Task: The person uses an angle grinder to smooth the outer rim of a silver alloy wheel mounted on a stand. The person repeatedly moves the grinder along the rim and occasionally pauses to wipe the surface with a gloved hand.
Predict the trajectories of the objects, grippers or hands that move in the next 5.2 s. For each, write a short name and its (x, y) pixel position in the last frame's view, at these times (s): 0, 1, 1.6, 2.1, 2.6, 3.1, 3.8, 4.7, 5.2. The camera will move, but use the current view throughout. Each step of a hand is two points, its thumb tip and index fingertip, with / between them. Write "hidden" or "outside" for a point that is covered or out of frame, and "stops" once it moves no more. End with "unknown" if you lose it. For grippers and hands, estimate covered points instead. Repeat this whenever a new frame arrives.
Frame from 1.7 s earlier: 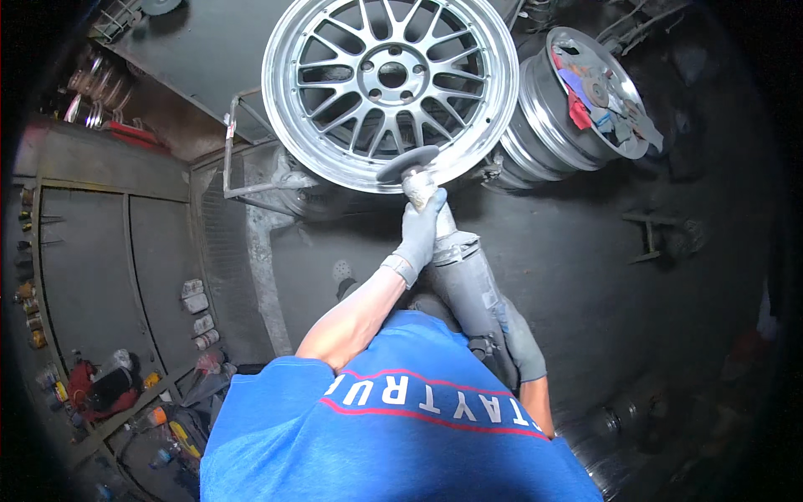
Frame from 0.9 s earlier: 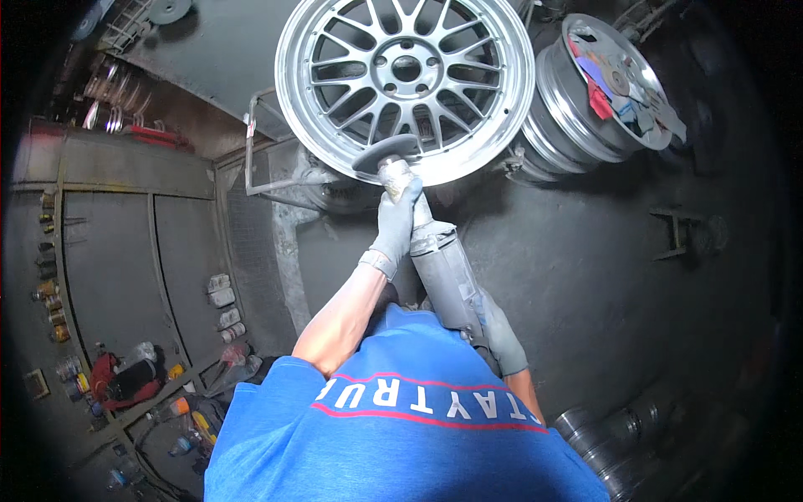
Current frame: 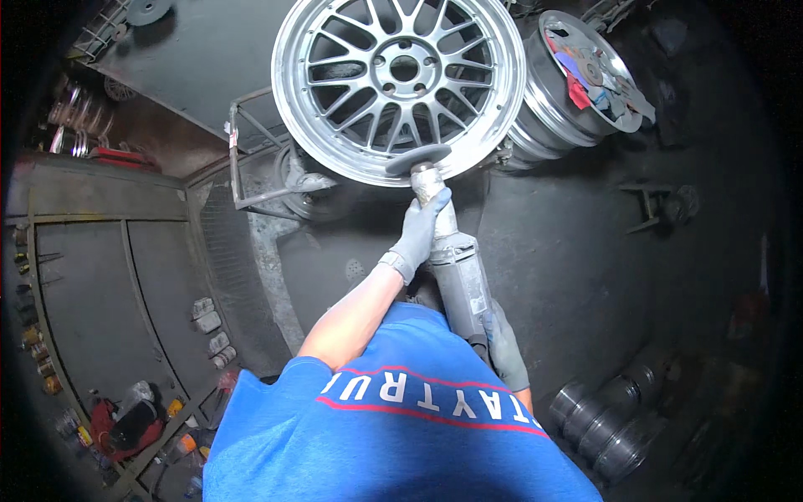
grey handheld grinder with disc: (454, 256) (390, 241) (393, 256) (386, 272) (461, 254) (516, 225) (420, 259) (507, 231) (451, 240)
left hand: (445, 190)/(441, 192) (337, 209)/(342, 204) (344, 240)/(344, 229) (358, 237)/(361, 232) (449, 194)/(439, 194) (490, 159)/(494, 168) (418, 188)/(417, 195) (487, 168)/(484, 171) (421, 179)/(419, 184)
right hand: (488, 312)/(481, 298) (506, 104)/(515, 98) (499, 62)/(512, 67) (425, 302)/(432, 270) (496, 310)/(490, 293) (552, 280)/(545, 268) (444, 324)/(443, 306) (540, 287)/(535, 274) (498, 290)/(489, 276)

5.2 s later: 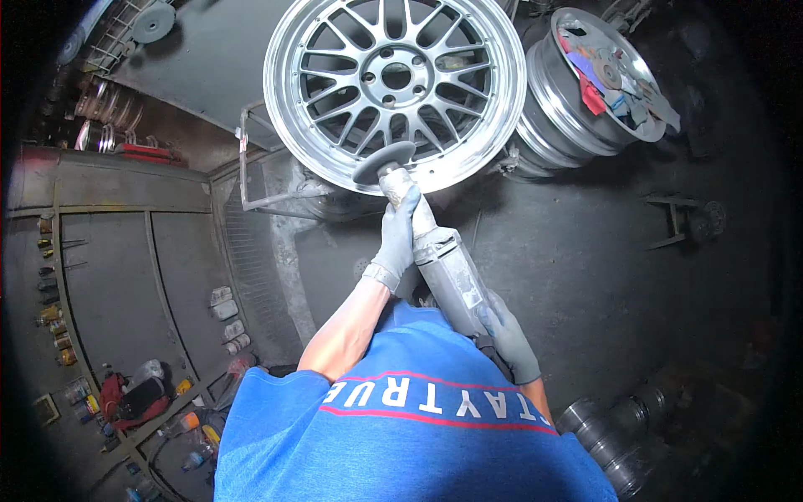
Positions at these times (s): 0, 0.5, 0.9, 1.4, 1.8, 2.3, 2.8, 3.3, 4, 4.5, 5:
grey handheld grinder with disc: (440, 254) (489, 255) (437, 252) (505, 246) (509, 237) (500, 249) (440, 264) (466, 267) (413, 255) (486, 267) (421, 252)
left hand: (413, 190)/(416, 195) (464, 190)/(466, 193) (410, 190)/(410, 191) (479, 180)/(480, 185) (478, 169)/(482, 176) (476, 185)/(477, 186) (421, 198)/(420, 198) (451, 202)/(448, 203) (387, 197)/(386, 191) (466, 214)/(461, 204) (388, 205)/(385, 195)
right hand: (483, 309)/(480, 293) (525, 310)/(524, 292) (486, 302)/(478, 287) (545, 302)/(542, 286) (548, 295)/(545, 281) (536, 309)/(534, 291) (473, 321)/(474, 303) (495, 327)/(499, 311) (459, 310)/(458, 290) (515, 319)/(520, 300) (466, 296)/(466, 275)

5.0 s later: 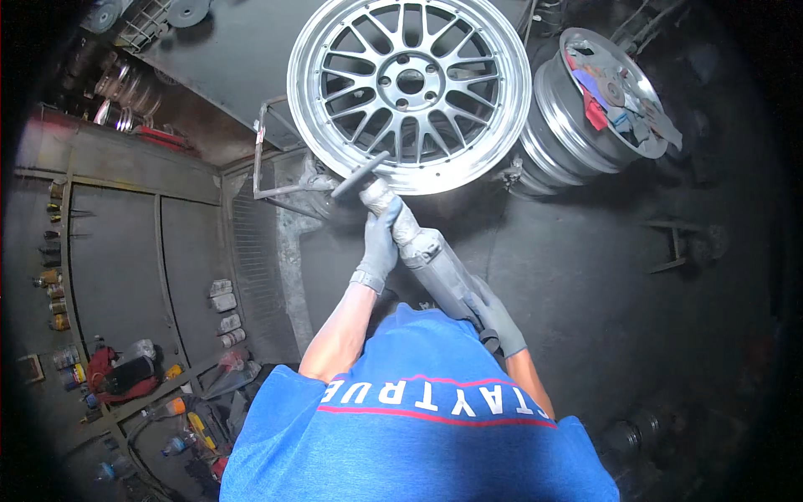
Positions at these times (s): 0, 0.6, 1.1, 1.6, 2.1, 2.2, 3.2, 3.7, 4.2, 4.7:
grey handheld grinder with disc: (424, 251) (476, 267) (430, 254) (452, 264) (459, 267) (464, 268) (455, 270) (414, 248) (480, 267) (436, 262)
left hand: (396, 203)/(393, 194) (467, 210)/(458, 209) (411, 195)/(405, 193) (438, 209)/(431, 202) (447, 217)/(440, 210) (453, 219)/(446, 211) (441, 221)/(435, 212) (391, 196)/(387, 189) (471, 206)/(464, 205) (430, 201)/(425, 204)
right hand: (465, 296)/(466, 278) (504, 313)/(496, 304) (465, 303)/(461, 292) (484, 310)/(485, 297) (490, 312)/(491, 298) (491, 313)/(494, 297) (482, 312)/(486, 297) (453, 289)/(455, 274) (507, 317)/(504, 307) (462, 318)/(457, 311)

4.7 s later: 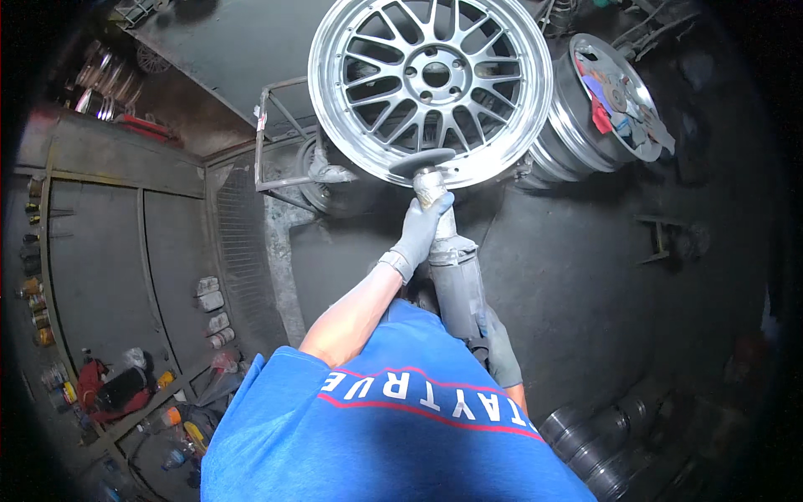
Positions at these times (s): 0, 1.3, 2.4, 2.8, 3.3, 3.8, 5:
grey handheld grinder with disc: (453, 257) (544, 225) (551, 228) (488, 240) (529, 239) (516, 242) (470, 242)
left hand: (449, 196)/(439, 198) (518, 179)/(510, 172) (524, 181)/(513, 175) (459, 190)/(447, 186) (503, 193)/(493, 187) (489, 198)/(477, 193) (443, 191)/(433, 187)
right hand: (481, 312)/(472, 305) (583, 263)/(579, 250) (588, 268)/(581, 259) (532, 277)/(524, 265) (567, 276)/(562, 261) (555, 274)/(548, 261) (509, 278)/(501, 268)

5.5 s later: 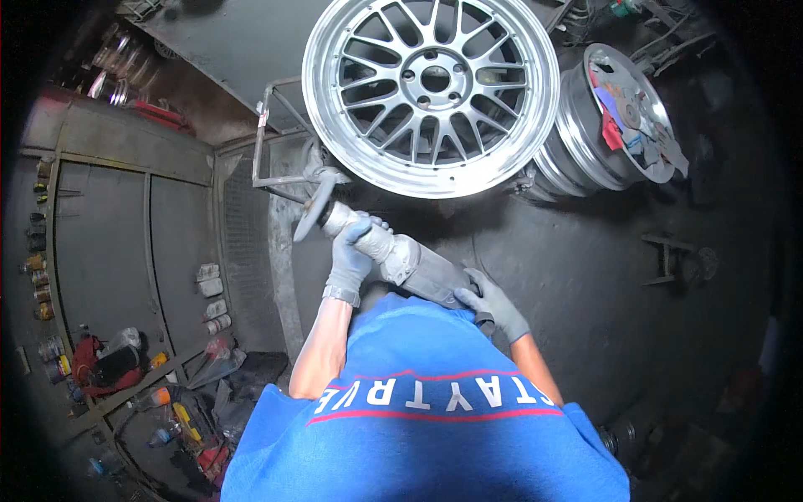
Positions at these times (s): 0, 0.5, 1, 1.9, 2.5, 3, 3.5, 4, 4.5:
grey handheld grinder with disc: (404, 261) (405, 266) (414, 263) (413, 266) (508, 263) (475, 269) (437, 261) (517, 263) (452, 258)
left hand: (365, 222)/(365, 214) (352, 262)/(351, 250) (364, 259)/(360, 248) (392, 218)/(391, 210) (503, 200)/(496, 198) (470, 205)/(469, 205) (434, 196)/(431, 197) (500, 202)/(498, 200) (441, 195)/(435, 197)
right hand: (459, 291)/(468, 269) (542, 45)/(556, 42) (536, 89)/(544, 91) (439, 312)/(451, 283) (539, 323)/(529, 313) (497, 337)/(495, 324) (461, 328)/(454, 316) (545, 323)/(540, 312) (480, 322)/(471, 310)

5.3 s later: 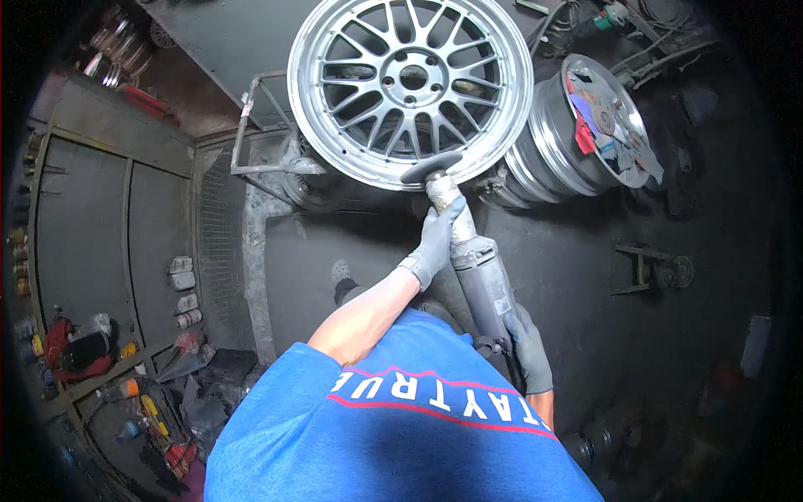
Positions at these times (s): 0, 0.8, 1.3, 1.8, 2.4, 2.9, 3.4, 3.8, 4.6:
grey handheld grinder with disc: (476, 259) (474, 265) (428, 249) (452, 263) (433, 271) (407, 255) (450, 266) (445, 266) (397, 250)
left hand: (458, 198)/(454, 198) (458, 207)/(453, 201) (405, 194)/(401, 188) (436, 211)/(431, 204) (419, 216)/(415, 211) (394, 196)/(385, 190) (446, 206)/(433, 206) (441, 208)/(428, 206) (383, 193)/(378, 191)
right hand: (508, 316)/(503, 304) (505, 319)/(502, 306) (467, 302)/(466, 287) (486, 314)/(485, 298) (463, 322)/(462, 306) (444, 304)/(440, 290) (479, 318)/(469, 309) (474, 319)/(468, 307) (432, 303)/(435, 286)

